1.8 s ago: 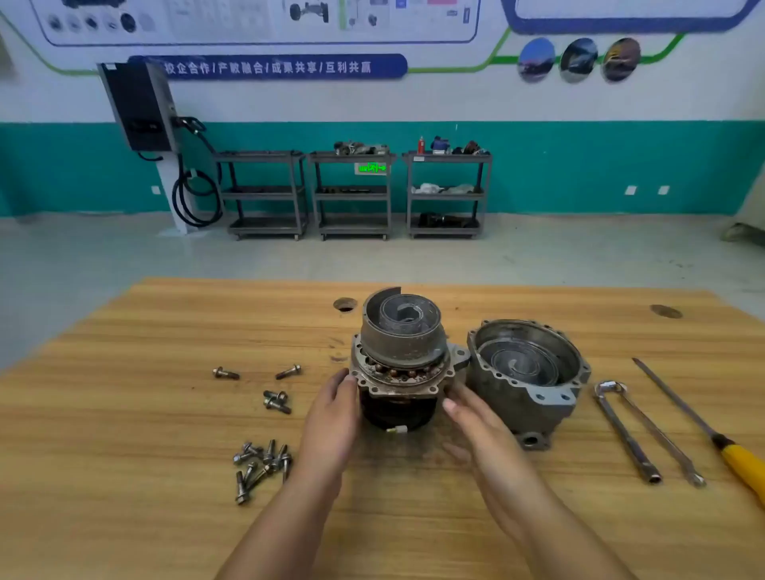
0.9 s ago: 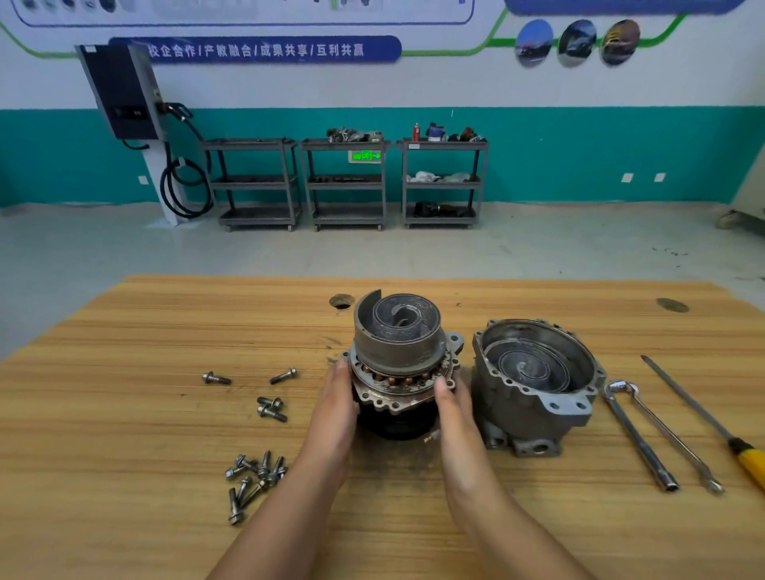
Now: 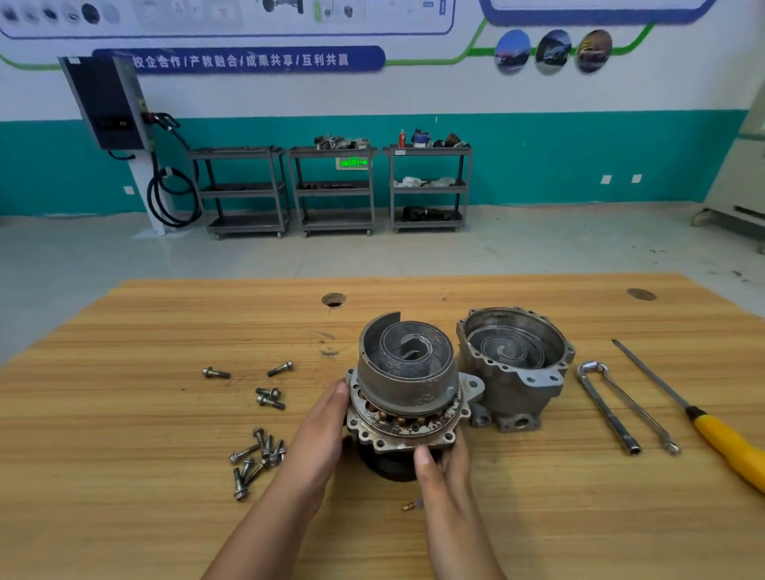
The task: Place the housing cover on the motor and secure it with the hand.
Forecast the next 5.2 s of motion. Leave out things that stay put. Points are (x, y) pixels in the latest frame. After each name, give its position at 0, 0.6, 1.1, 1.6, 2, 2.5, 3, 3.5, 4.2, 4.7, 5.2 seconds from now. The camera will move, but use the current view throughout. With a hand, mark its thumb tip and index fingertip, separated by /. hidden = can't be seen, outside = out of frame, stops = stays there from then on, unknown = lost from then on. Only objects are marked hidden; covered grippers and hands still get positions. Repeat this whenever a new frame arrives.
gray metal housing cover: (512, 362) (512, 362) (512, 355) (512, 352) (542, 343) (534, 283) (419, 199) (366, 205) (367, 220) (414, 254) (421, 275)
left hand: (344, 377)/(368, 368) (342, 385)/(345, 373) (338, 382)/(343, 372) (343, 383)/(345, 367) (343, 384)/(346, 373) (336, 331)/(353, 319) (325, 271)/(357, 274) (295, 219)/(384, 231) (294, 198)/(383, 205) (385, 234)/(381, 230) (397, 276)/(387, 225)
right hand: (415, 432)/(439, 398) (535, 408)/(528, 406) (528, 353)/(501, 379) (520, 368)/(492, 389) (560, 372)/(526, 370) (587, 343)/(520, 335) (475, 242)/(423, 251) (395, 255)/(330, 247) (450, 254)/(416, 235) (466, 225)/(436, 250) (475, 285)/(453, 270)

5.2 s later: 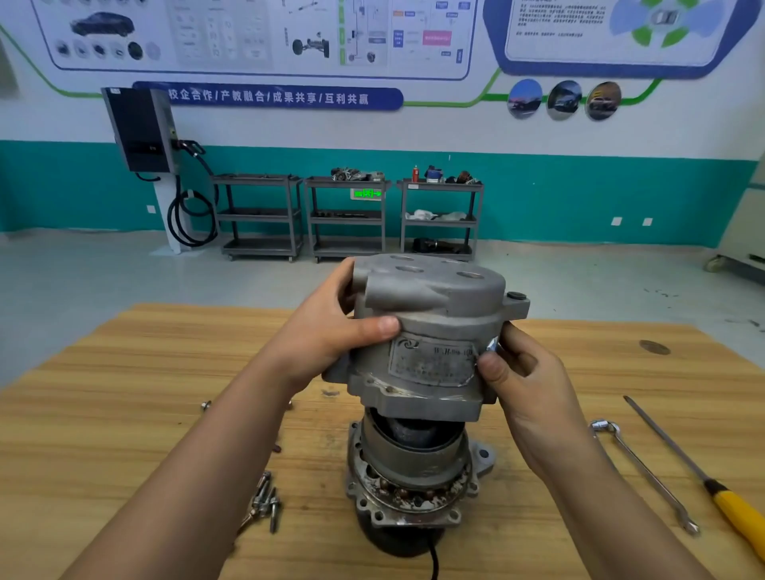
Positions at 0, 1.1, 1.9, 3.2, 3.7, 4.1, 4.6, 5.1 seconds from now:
scroll compressor motor with black pulley: (412, 478) (412, 478) (412, 478) (412, 478) (395, 576) (402, 559) (410, 503) (409, 506)
gray metal housing cover: (427, 332) (423, 388) (420, 407) (418, 421) (418, 436) (421, 426) (421, 390) (434, 400)
left hand: (401, 336)/(395, 278) (399, 432)/(385, 320) (392, 463)/(381, 345) (391, 470)/(365, 331) (415, 532)/(352, 407) (416, 521)/(363, 419) (420, 470)/(371, 387) (277, 409)/(290, 409)
right hand: (480, 354)/(459, 328) (467, 437)/(454, 378) (469, 454)/(450, 399) (465, 486)/(460, 395) (409, 535)/(453, 422) (414, 523)/(449, 419) (421, 467)/(451, 381) (434, 489)/(470, 396)

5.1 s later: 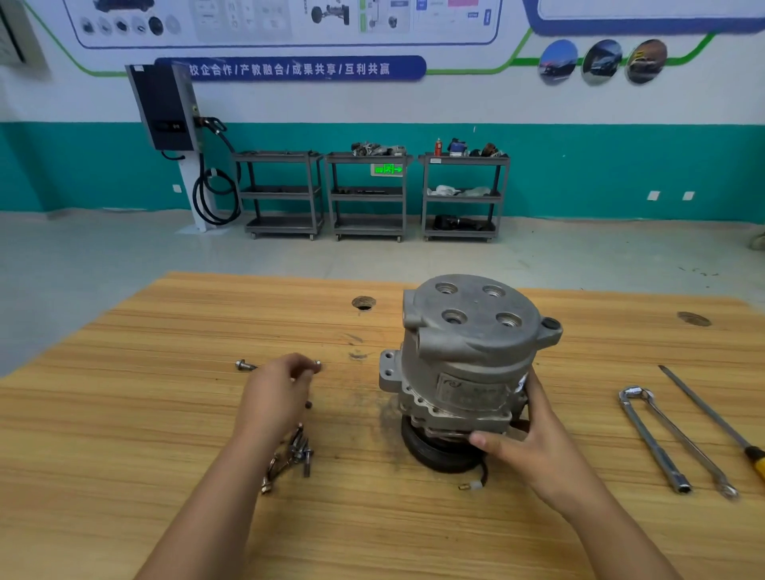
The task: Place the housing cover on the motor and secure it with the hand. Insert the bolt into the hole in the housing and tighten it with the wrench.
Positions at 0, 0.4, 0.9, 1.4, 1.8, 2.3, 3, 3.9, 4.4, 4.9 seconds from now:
gray metal housing cover: (469, 350) (465, 351) (464, 352) (492, 356) (494, 358) (493, 358) (492, 361) (473, 355) stops
short steel bolt: (307, 404) (302, 399) (322, 365) (515, 314) (515, 313) (509, 315) (504, 313) stops
silver ring wrench: (688, 442) (688, 442) (688, 442) (688, 442) (688, 442) (688, 442) (688, 442) (688, 442) (688, 425) (666, 366)
left hand: (308, 366)/(320, 367) (300, 394)/(286, 386) (317, 367)/(312, 353) (512, 296)/(510, 284) (501, 312)/(506, 300) (497, 312)/(502, 303) (516, 314)/(526, 287) (524, 316)/(486, 274) (496, 328)/(474, 297) (496, 333)/(472, 303)
right hand: (465, 440)/(502, 353) (465, 440)/(497, 354) (461, 444)/(498, 356) (456, 436)/(510, 349) (462, 440)/(507, 346) (460, 439)/(506, 345) (459, 440)/(504, 346) (642, 438)/(647, 437) (699, 444)/(699, 446) (658, 395)/(646, 399)

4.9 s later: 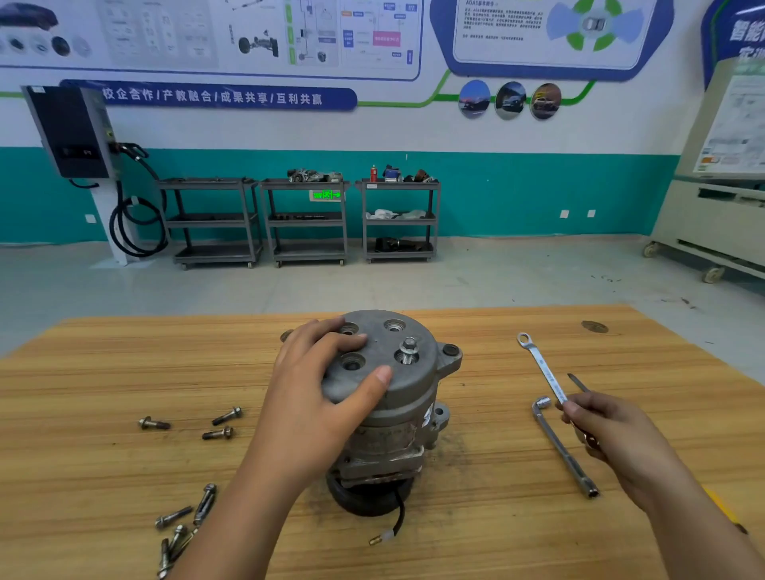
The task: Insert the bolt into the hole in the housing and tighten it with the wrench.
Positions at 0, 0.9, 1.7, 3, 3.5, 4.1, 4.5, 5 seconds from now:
silver ring wrench: (553, 385) (456, 303) (426, 301) (288, 368) (333, 297) (345, 294) (374, 295) (444, 325)
left hand: (394, 373)/(376, 341) (386, 377)/(376, 347) (386, 376)/(376, 348) (384, 376)/(377, 345) (374, 374)/(348, 341) (370, 370)/(346, 346) (375, 370)/(351, 346) (382, 370)/(352, 344)
right hand: (561, 407)/(551, 412) (508, 270)/(497, 283) (492, 269)/(474, 281) (368, 346)/(357, 331) (383, 309)/(376, 322) (386, 308)/(397, 335) (396, 316)/(405, 336) (431, 325)/(465, 309)

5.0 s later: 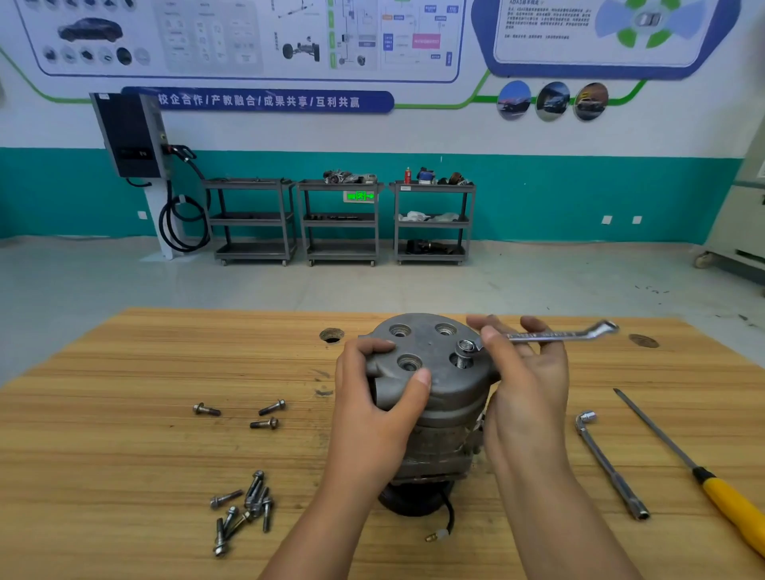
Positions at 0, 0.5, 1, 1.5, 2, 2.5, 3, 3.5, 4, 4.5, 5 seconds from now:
silver ring wrench: (540, 336) (411, 392) (494, 312) (443, 400) (443, 303) (557, 391) (381, 352) (538, 338) (409, 393) (481, 312) (444, 401)
right hand: (480, 331)/(517, 317) (445, 359)/(439, 335) (452, 313)/(453, 320) (453, 386)/(454, 343) (438, 307)/(445, 294) (485, 354)/(499, 349) (415, 339)/(419, 333) (487, 319)/(507, 304) (443, 367)/(444, 331) (453, 313)/(454, 321) (455, 390)/(464, 349)

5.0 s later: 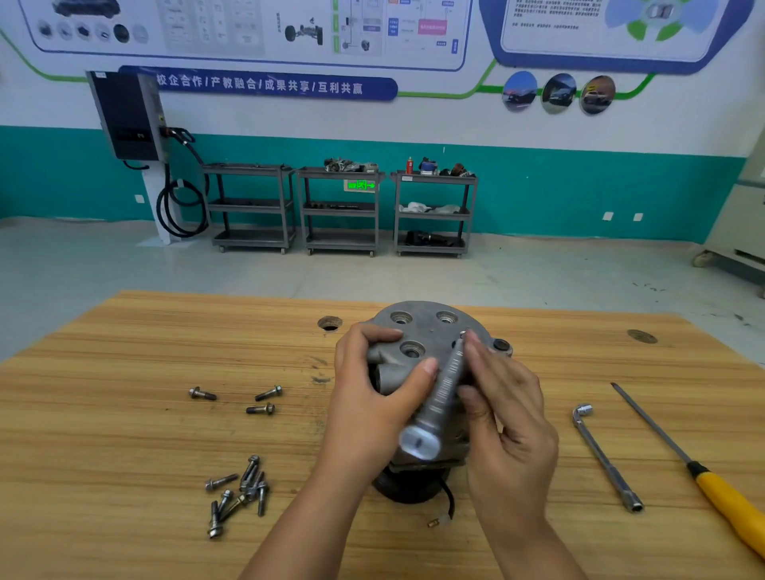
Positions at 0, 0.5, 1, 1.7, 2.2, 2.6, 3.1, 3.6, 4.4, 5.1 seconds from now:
silver ring wrench: (443, 389) (428, 293) (538, 397) (460, 296) (558, 367) (391, 357) (504, 310) (495, 408) (531, 332) (556, 386)
left hand: (443, 364)/(411, 336) (448, 363)/(415, 333) (445, 365)/(412, 335) (446, 369)/(414, 337) (440, 367)/(410, 338) (446, 372)/(410, 340) (439, 368)/(408, 337) (445, 362)/(371, 307) stops
right hand: (455, 379)/(466, 338) (442, 296)/(455, 290) (496, 362)/(487, 335) (448, 306)/(454, 294) (484, 340)/(494, 329) (426, 342)/(437, 338) (462, 310)/(480, 300) (465, 372)/(470, 338) (505, 336)/(549, 302) (669, 400)/(584, 379)

